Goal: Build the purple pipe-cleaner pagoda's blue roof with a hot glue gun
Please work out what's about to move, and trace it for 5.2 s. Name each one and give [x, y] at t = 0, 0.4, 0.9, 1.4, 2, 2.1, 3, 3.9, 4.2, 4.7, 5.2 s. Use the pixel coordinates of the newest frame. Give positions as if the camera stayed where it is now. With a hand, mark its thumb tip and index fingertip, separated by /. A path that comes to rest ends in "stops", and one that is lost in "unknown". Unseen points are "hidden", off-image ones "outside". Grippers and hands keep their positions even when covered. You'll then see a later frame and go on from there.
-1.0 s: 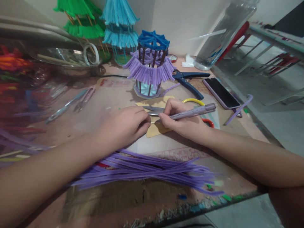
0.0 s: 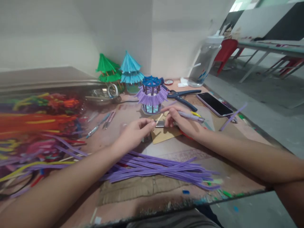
purple pen-shaped craft tool: [186, 116] [187, 106] [199, 96] [172, 115] [169, 115] stops
short wooden stick: [158, 120] [156, 118] [150, 105] [151, 116] hidden hidden [159, 134] [158, 129] [158, 133] stops
small gray lump: hidden hidden hidden hidden hidden hidden [166, 119] [162, 124] [162, 129] hidden hidden
left hand: [157, 124]/[154, 131] [162, 120]/[158, 126] [154, 115]/[150, 118] [146, 123]/[149, 122] [111, 112]/[107, 112] [110, 111]/[107, 112] [157, 134]/[155, 137] [156, 134]/[155, 134] [154, 135]/[154, 136] stops
right hand: [169, 108]/[162, 113] [153, 102]/[153, 109] [169, 97]/[165, 101] [178, 113]/[181, 113] [173, 112]/[173, 112] [172, 116]/[172, 118] [166, 120]/[164, 119] [165, 124]/[159, 122] [165, 128]/[161, 127] [164, 131]/[160, 133] [162, 128]/[159, 130]

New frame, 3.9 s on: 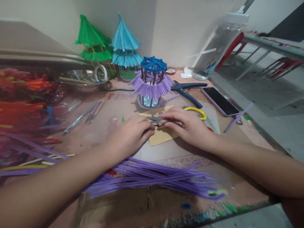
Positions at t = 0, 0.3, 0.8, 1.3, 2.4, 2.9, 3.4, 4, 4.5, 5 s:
short wooden stick: [156, 127] [156, 132] [155, 131] [156, 131] [159, 134] [158, 134] [158, 134] [159, 136] [156, 136] [157, 136]
small gray lump: [162, 122] [161, 128] hidden hidden [160, 129] [158, 129] [157, 130] [163, 124] [160, 134] [160, 132]
left hand: [153, 133]/[152, 132] [151, 134]/[150, 134] [152, 131]/[150, 136] [152, 132]/[150, 135] [153, 134]/[151, 137] [152, 134]/[150, 137] [152, 134]/[149, 137] [150, 137]/[150, 140] stops
right hand: [165, 123]/[159, 119] [165, 127]/[160, 126] [164, 131]/[158, 132] [162, 127]/[157, 128] [162, 127]/[159, 127] [163, 132]/[157, 135] [160, 128]/[156, 129] [164, 123]/[161, 121] [163, 133]/[159, 135] [162, 133]/[158, 134]

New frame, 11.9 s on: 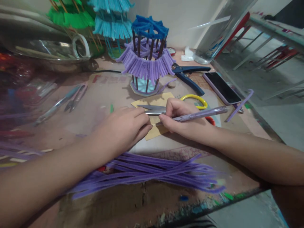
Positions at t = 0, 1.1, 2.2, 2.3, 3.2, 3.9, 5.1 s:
purple pen-shaped craft tool: [194, 116] [193, 116] [193, 114] [192, 114] [193, 115] [192, 115] [205, 92]
short wooden stick: [154, 125] [154, 124] [154, 124] [154, 124] [154, 123] [154, 123] [150, 95]
left hand: [149, 126]/[143, 128] [150, 125]/[144, 128] [149, 125]/[144, 127] [149, 125]/[144, 127] [150, 123]/[145, 126] [151, 123]/[146, 126] [152, 105]/[147, 115]
right hand: [159, 117]/[170, 120] [159, 118]/[170, 121] [158, 116]/[169, 119] [158, 116]/[169, 118] [158, 116]/[169, 119] [158, 117]/[169, 120] [176, 84]/[180, 94]

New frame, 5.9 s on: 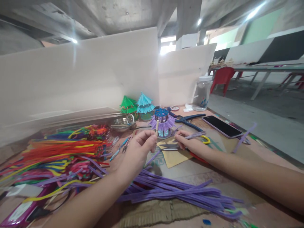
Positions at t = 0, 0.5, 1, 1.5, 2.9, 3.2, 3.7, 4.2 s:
purple pen-shaped craft tool: [191, 136] [171, 134] [167, 137] [167, 160] [129, 141] stops
short wooden stick: [157, 129] [159, 134] [166, 152] [166, 152] [166, 152] [166, 152] [166, 152] [162, 153]
scissors with red and yellow handles: [180, 146] [180, 146] [180, 146] [180, 146] [180, 146] [180, 146] [178, 148] [201, 140]
left hand: [158, 134]/[157, 138] [160, 140]/[158, 143] [162, 148]/[161, 135] [164, 167]/[178, 161] [130, 142]/[127, 141] [126, 140]/[124, 140] [132, 143]/[130, 142] [159, 153]/[159, 151]
right hand: [174, 135]/[177, 140] [181, 135]/[179, 137] [176, 141]/[178, 142] [172, 151]/[173, 153] [181, 133]/[180, 133] [149, 150]/[144, 151] [166, 141]/[166, 142] [205, 132]/[203, 131]

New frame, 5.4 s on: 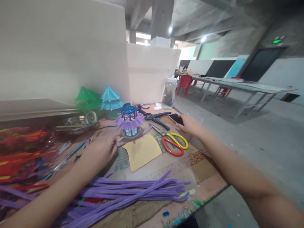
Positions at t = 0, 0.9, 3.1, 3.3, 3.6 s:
smartphone in a purple case: [177, 119] [166, 135] [174, 121] [181, 119] [181, 122]
right hand: [175, 124]/[176, 118] [164, 141]/[165, 124] [176, 130]/[176, 115] [181, 127]/[183, 115] [183, 130]/[184, 117]

